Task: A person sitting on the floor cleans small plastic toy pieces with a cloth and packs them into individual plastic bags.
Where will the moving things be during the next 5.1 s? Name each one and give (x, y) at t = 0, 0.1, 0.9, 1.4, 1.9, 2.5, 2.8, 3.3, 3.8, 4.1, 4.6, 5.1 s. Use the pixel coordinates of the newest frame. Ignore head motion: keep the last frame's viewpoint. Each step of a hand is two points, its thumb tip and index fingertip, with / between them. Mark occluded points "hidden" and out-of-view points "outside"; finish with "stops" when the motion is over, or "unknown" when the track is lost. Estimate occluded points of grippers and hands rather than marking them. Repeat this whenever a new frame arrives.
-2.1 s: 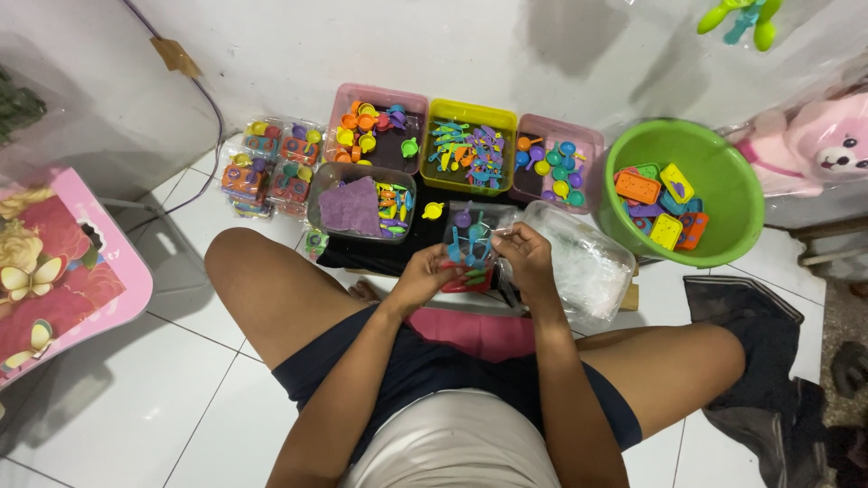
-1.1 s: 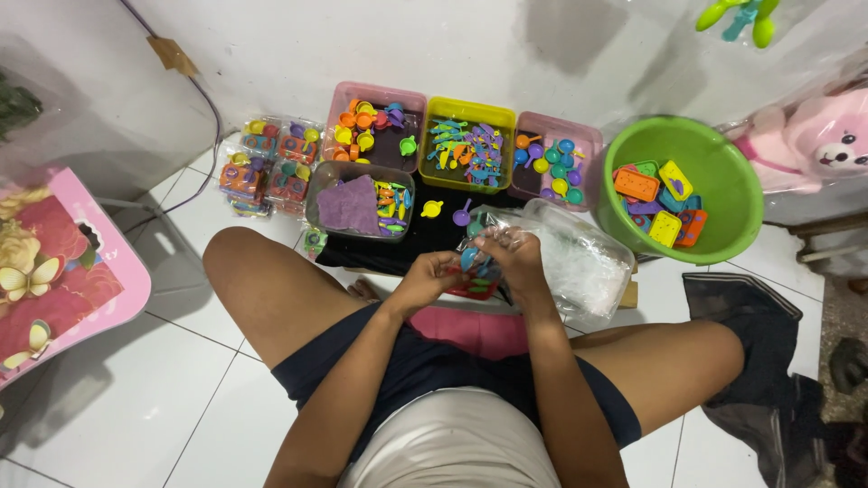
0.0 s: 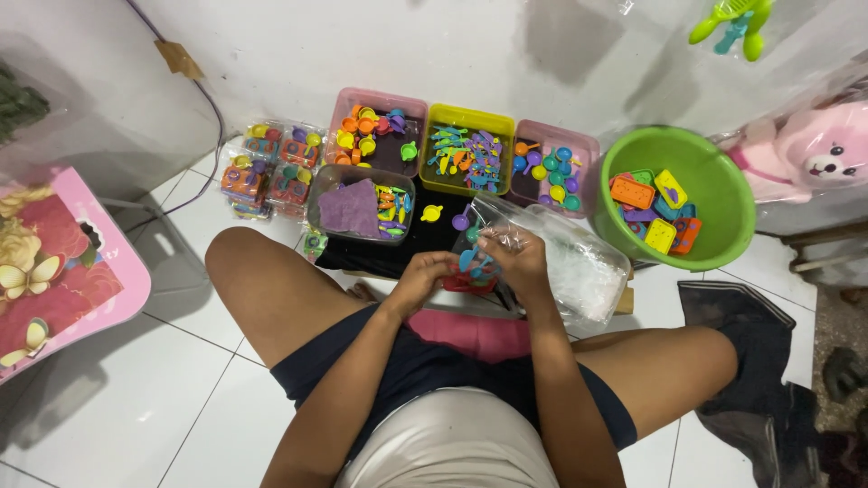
clear plastic bag with red toy stove and utensils: (481, 251) (481, 251) (475, 253) (478, 251) (473, 243) (471, 245) (466, 244) (441, 227) (394, 198) (400, 196) (406, 195) (409, 205)
teal toy pan: (473, 235) (473, 235) (473, 235) (473, 235) (473, 235) (473, 235) (473, 235) (473, 235) (500, 200) (515, 179) (541, 146) (510, 176)
left hand: (455, 271)/(467, 264) (455, 267)/(467, 261) (451, 263)/(466, 257) (459, 279)/(471, 258) (470, 269)/(467, 250) (460, 255)/(456, 248) (459, 257)/(452, 227) (439, 239)/(447, 234) (395, 207)/(401, 199) (399, 208)/(405, 200) (402, 207)/(411, 199) (405, 205)/(414, 198)
right hand: (474, 241)/(483, 234) (474, 242)/(480, 239) (478, 237)/(472, 241) (487, 231)/(475, 230) (474, 244)/(466, 239) (470, 232)/(460, 229) (470, 235)/(461, 229) (460, 202)/(460, 193) (466, 217)/(470, 215) (465, 228)/(468, 216) (533, 169)/(535, 160) (460, 194)/(463, 195)

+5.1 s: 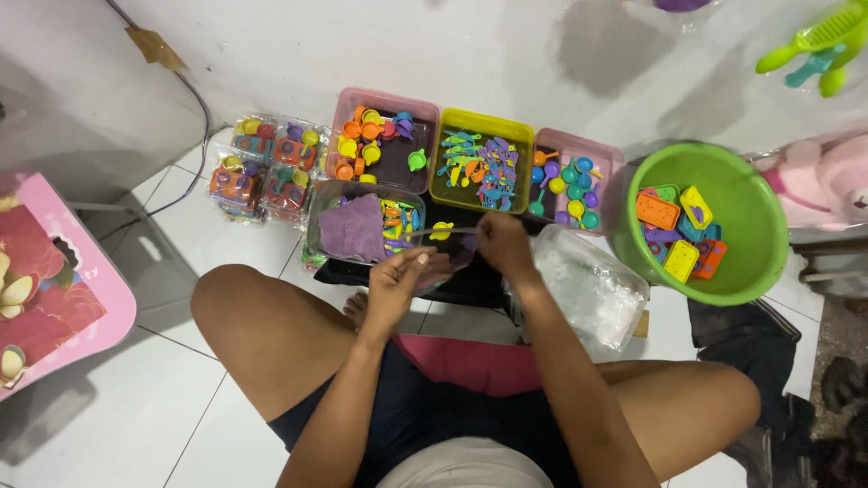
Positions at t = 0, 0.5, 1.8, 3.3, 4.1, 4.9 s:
clear plastic bag with red toy stove and utensils: (434, 255) (430, 255) (504, 291) (495, 284) (494, 280) (490, 287)
purple toy pan: (471, 241) (477, 244) (506, 248) (546, 238) (523, 254) (518, 258)
left hand: (430, 255)/(440, 246) (424, 254)/(429, 243) (501, 288)/(462, 212) (499, 281)/(504, 273) (497, 281)/(502, 273) (495, 279)/(494, 268)
right hand: (481, 226)/(484, 225) (483, 243)/(487, 233) (523, 274)/(525, 275) (560, 249)/(547, 237) (519, 277)/(517, 252) (512, 280)/(517, 259)

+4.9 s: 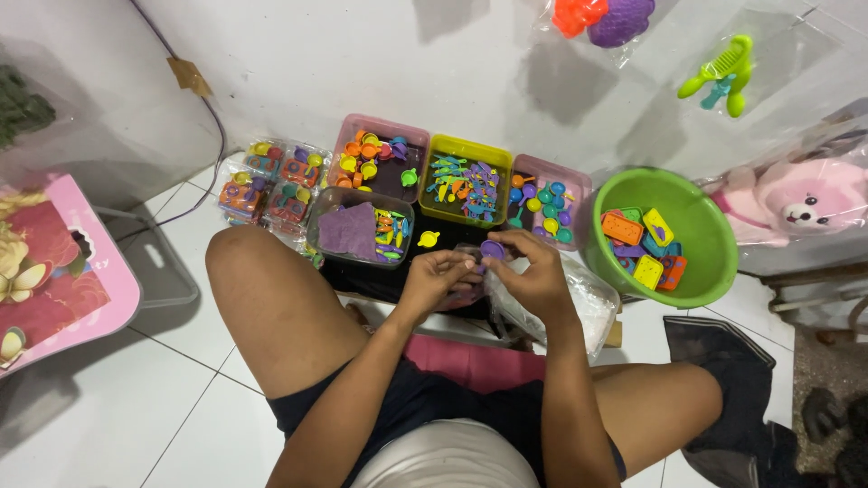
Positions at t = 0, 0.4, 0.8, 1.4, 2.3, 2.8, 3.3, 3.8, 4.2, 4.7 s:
clear plastic bag with red toy stove and utensils: (467, 271) (467, 272) (466, 273) (471, 269) (473, 264) (472, 265) (458, 254) stops
purple toy pan: (492, 251) (490, 253) (491, 253) (492, 258) (512, 244) (477, 280) (467, 261) (468, 264) (460, 268) (458, 268)
left hand: (471, 267)/(471, 260) (472, 268)/(474, 260) (472, 264)/(474, 258) (471, 260)/(475, 258) (463, 298)/(469, 279) (461, 296)/(466, 277) (458, 282)/(456, 261) (461, 284)/(459, 263) (460, 283)/(457, 260) (449, 275)/(456, 262)
right hand: (484, 259)/(488, 240) (493, 247)/(492, 238) (473, 280)/(490, 239) (486, 263)/(500, 232) (510, 247)/(517, 234) (515, 242)/(516, 231) (480, 283)/(489, 268) (469, 291)/(481, 282) (475, 285)/(481, 275) (475, 286)/(479, 269)

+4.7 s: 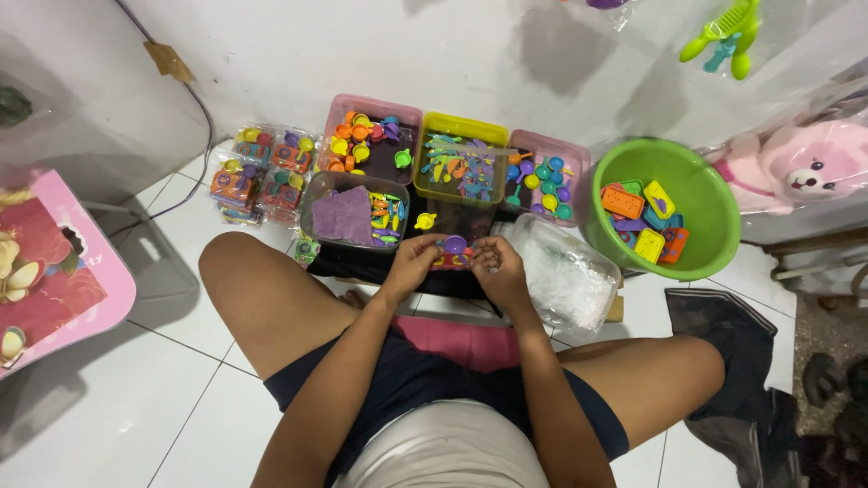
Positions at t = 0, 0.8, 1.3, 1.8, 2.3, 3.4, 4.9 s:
clear plastic bag with red toy stove and utensils: (456, 233) (393, 197) (411, 211) (453, 229) (483, 242) (475, 231) (464, 242)
purple toy pan: (454, 245) (413, 211) (426, 218) (462, 244) (483, 268) (481, 252) (479, 257)
yellow toy pot: (425, 220) (425, 220) (467, 208) (518, 193) (532, 165) (462, 244) (456, 253)
left hand: (445, 253)/(452, 240) (406, 220)/(403, 212) (413, 241)/(413, 215) (443, 262)/(450, 236) (460, 280)/(473, 258) (465, 270)/(469, 239) (459, 249)/(462, 243)
right hand: (472, 263)/(476, 246) (442, 233)/(442, 221) (429, 227)/(434, 226) (526, 204)/(528, 195) (523, 183)/(537, 172) (512, 195)/(532, 175) (483, 236)/(485, 219)

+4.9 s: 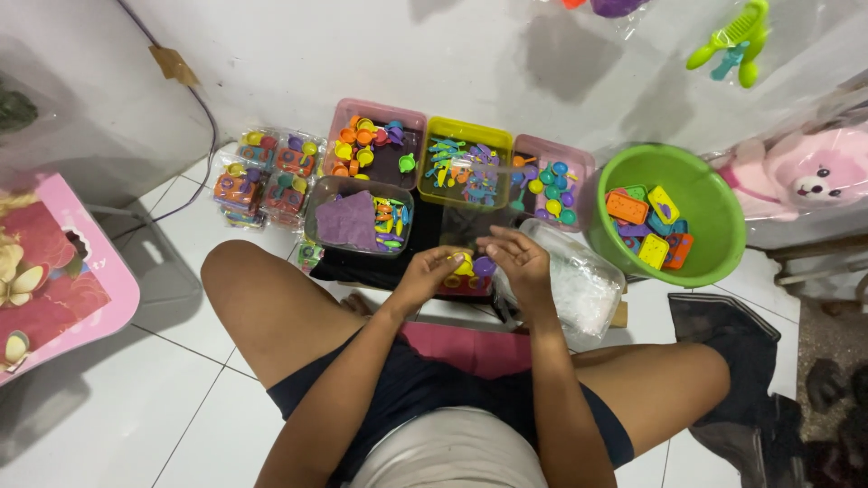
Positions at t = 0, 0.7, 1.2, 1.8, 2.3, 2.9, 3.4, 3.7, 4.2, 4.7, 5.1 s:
clear plastic bag with red toy stove and utensils: (469, 252) (466, 237) (466, 231) (462, 252) (459, 253) (454, 260) (469, 264) (462, 251) (376, 204) (215, 111) (333, 185)
purple toy pan: (484, 267) (478, 262) (476, 256) (482, 258) (474, 259) (469, 261) (486, 258) (475, 246) (400, 191) (259, 98) (359, 181)
yellow toy pot: (462, 264) (456, 258) (455, 254) (462, 252) (454, 254) (450, 258) (462, 255) (451, 242) (373, 200) (230, 111) (337, 180)
left hand: (464, 259)/(466, 252) (450, 246)/(451, 240) (443, 244)/(442, 237) (448, 251)/(442, 231) (444, 248)/(443, 237) (444, 248)/(439, 253) (454, 268)/(452, 244) (444, 257)/(439, 236) (378, 227)/(364, 208) (241, 138)/(222, 121) (327, 198)/(322, 180)
right hand: (489, 247)/(491, 229) (490, 247)/(491, 240) (490, 247)/(499, 242) (491, 250)/(497, 238) (483, 256)/(491, 242) (483, 252)/(484, 247) (492, 247)/(503, 222) (469, 273)/(475, 247) (456, 225)/(453, 211) (489, 281)/(497, 279) (513, 303)/(528, 305)

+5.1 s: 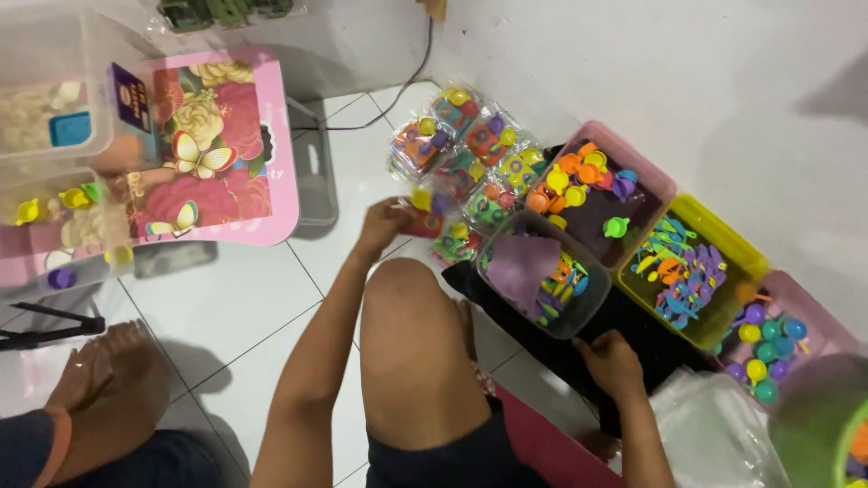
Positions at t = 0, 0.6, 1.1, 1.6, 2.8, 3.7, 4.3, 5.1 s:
clear plastic bag with red toy stove and utensils: (427, 210) (452, 232) (449, 247) (449, 247) hidden hidden hidden hidden
yellow toy pot: (422, 199) (453, 222) (458, 230) hidden hidden hidden hidden hidden
purple cloth: (521, 268) (521, 268) (521, 268) (521, 268) (457, 235) (476, 243) (592, 301) (627, 323)
left hand: (411, 215)/(408, 198) (438, 234)/(432, 217) (429, 244)/(414, 226) (368, 296)/(358, 283) (443, 262)/(444, 251) (438, 256)/(433, 254) (554, 251)/(563, 232) (610, 283)/(624, 299)
right hand: (582, 343)/(598, 348) (573, 340)/(594, 350) (572, 317)/(590, 327) (537, 287)/(562, 287) (514, 304)/(525, 286) (515, 302)/(524, 286) (549, 285)/(572, 248) (813, 271)/(828, 276)

